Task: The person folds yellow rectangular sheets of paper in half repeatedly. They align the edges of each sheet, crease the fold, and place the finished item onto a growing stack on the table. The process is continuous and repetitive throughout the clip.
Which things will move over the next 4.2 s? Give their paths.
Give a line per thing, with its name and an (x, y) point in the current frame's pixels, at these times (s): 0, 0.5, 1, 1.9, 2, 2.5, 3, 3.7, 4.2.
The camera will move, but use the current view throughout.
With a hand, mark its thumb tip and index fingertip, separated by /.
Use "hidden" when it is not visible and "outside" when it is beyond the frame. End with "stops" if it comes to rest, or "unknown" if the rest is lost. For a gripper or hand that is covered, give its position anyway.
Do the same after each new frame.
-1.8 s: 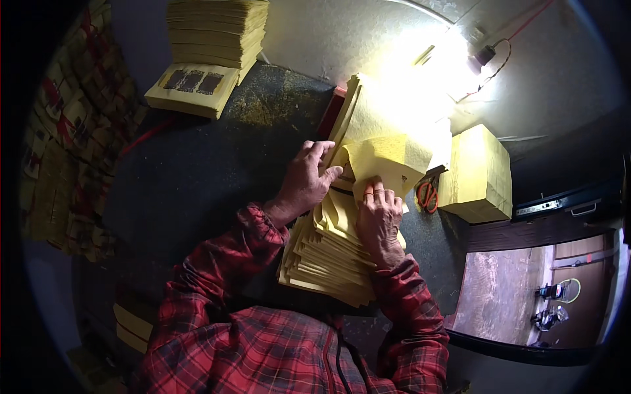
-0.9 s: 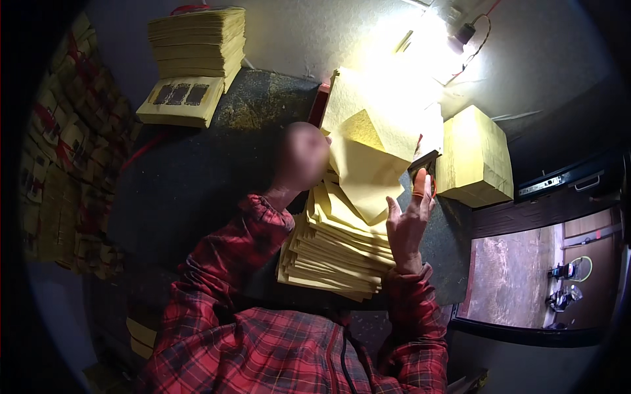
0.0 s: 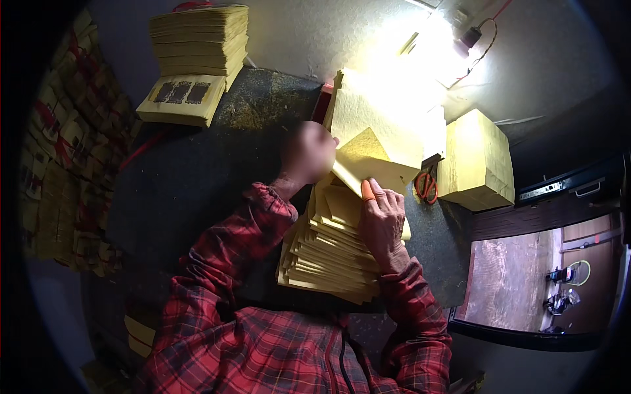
yellow paper sheet: (373, 172) (355, 211) (351, 209) (351, 209) (351, 209) hidden hidden hidden hidden
yellow paper sheet: hidden (376, 133) (374, 131) (380, 141) (380, 147) (379, 155) (376, 161) (352, 216) (348, 211)
left hand: (336, 139)/(325, 140) (342, 129)/(332, 134) (337, 129)/(335, 137) (341, 128)/(337, 138) (341, 129)/(336, 138) (353, 133)/(343, 144) (365, 127)/(354, 140) (357, 99)/(340, 111) (360, 96)/(341, 110)
right hand: (366, 201)/(367, 181) (355, 240)/(350, 226) (385, 146)/(400, 118) (385, 182)/(385, 170) (383, 194)/(382, 183) (380, 196)/(381, 187) (377, 208)/(375, 198) (351, 255)/(348, 247) (373, 180)/(382, 143)

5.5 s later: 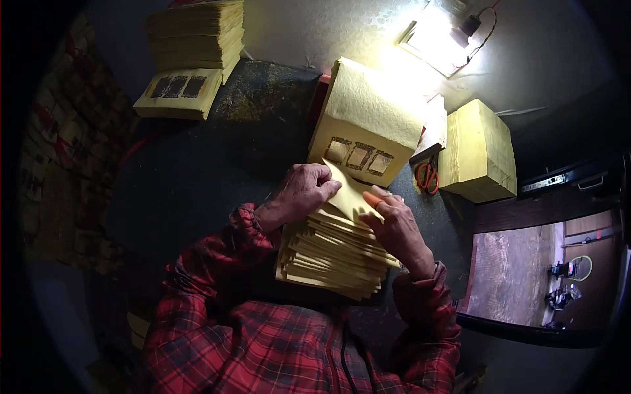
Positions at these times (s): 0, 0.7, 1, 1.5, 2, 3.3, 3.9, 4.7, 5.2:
stack of folded yellow paper: (331, 252) (331, 252) (331, 252) (331, 252) (331, 252) (331, 252) (345, 246) (356, 249) (354, 251)
yellow paper sheet: (350, 197) (345, 197) (358, 186) (363, 198) (346, 199) (345, 202) (348, 201) (360, 207) (358, 207)
yellow paper sheet with foil patches: hidden hidden (337, 161) (327, 164) (331, 135) (373, 122) stops
left hand: (337, 183)/(324, 189) (333, 179)/(321, 196) (328, 160)/(326, 175) (279, 125)/(289, 133) (261, 92)/(276, 99) (302, 188)/(296, 181) (336, 227)/(340, 211) (337, 213)/(329, 188) (331, 222)/(325, 194)
right hand: (364, 217)/(367, 197) (362, 214)/(365, 199) (380, 205)/(384, 191) (389, 215)/(394, 203) (370, 216)/(376, 195) (380, 230)/(378, 216) (365, 241)/(371, 221) (407, 229)/(413, 211) (419, 231)/(425, 211)

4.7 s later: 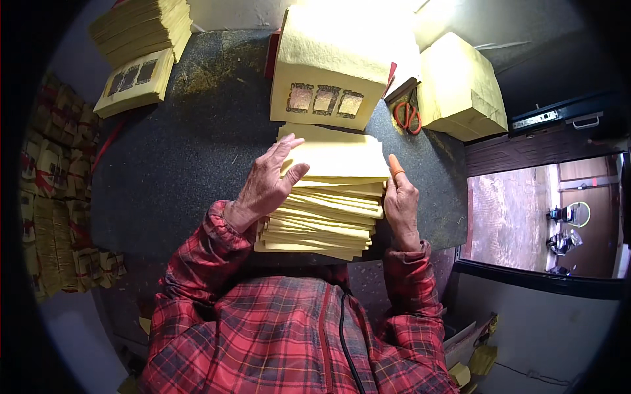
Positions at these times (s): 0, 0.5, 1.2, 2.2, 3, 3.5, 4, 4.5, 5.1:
stack of folded yellow paper: (325, 197) (321, 199) (312, 186) (316, 179) (310, 178) (298, 184) stops
yellow paper sheet: (335, 156) (328, 154) (304, 151) (314, 160) (302, 159) (292, 161) stops
yellow paper sheet with foil patches: (333, 61) (333, 61) (333, 61) (333, 61) (333, 61) (330, 50) (326, 61) (335, 77) (331, 121)
left hand: (308, 164)/(298, 140) (301, 175)/(291, 146) (336, 244)/(337, 233) (301, 186)/(301, 165) (301, 181)/(283, 141) (295, 177)/(280, 137) (172, 382)/(247, 388) (295, 384)/(339, 348) (282, 110)/(274, 120)
right hand: (392, 173)/(395, 153) (405, 173)/(408, 150) (317, 146)/(325, 135) (334, 180)/(338, 156) (357, 154)/(352, 137) (341, 95)/(337, 63) (347, 140)/(337, 92) (363, 115)/(353, 99) (356, 151)/(350, 135)

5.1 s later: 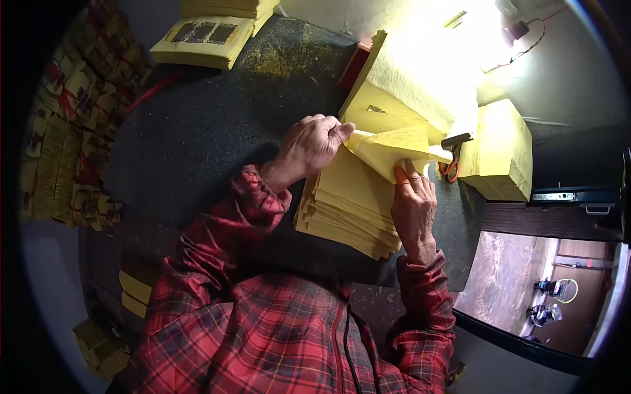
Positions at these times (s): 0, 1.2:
yellow paper sheet with foil patches: (394, 153) (373, 179)
yellow paper sheet with foil patches: (380, 141) (416, 130)
left hand: (352, 127)/(336, 132) (403, 102)/(394, 110)
right hand: (401, 184)/(400, 169) (379, 212)/(379, 196)

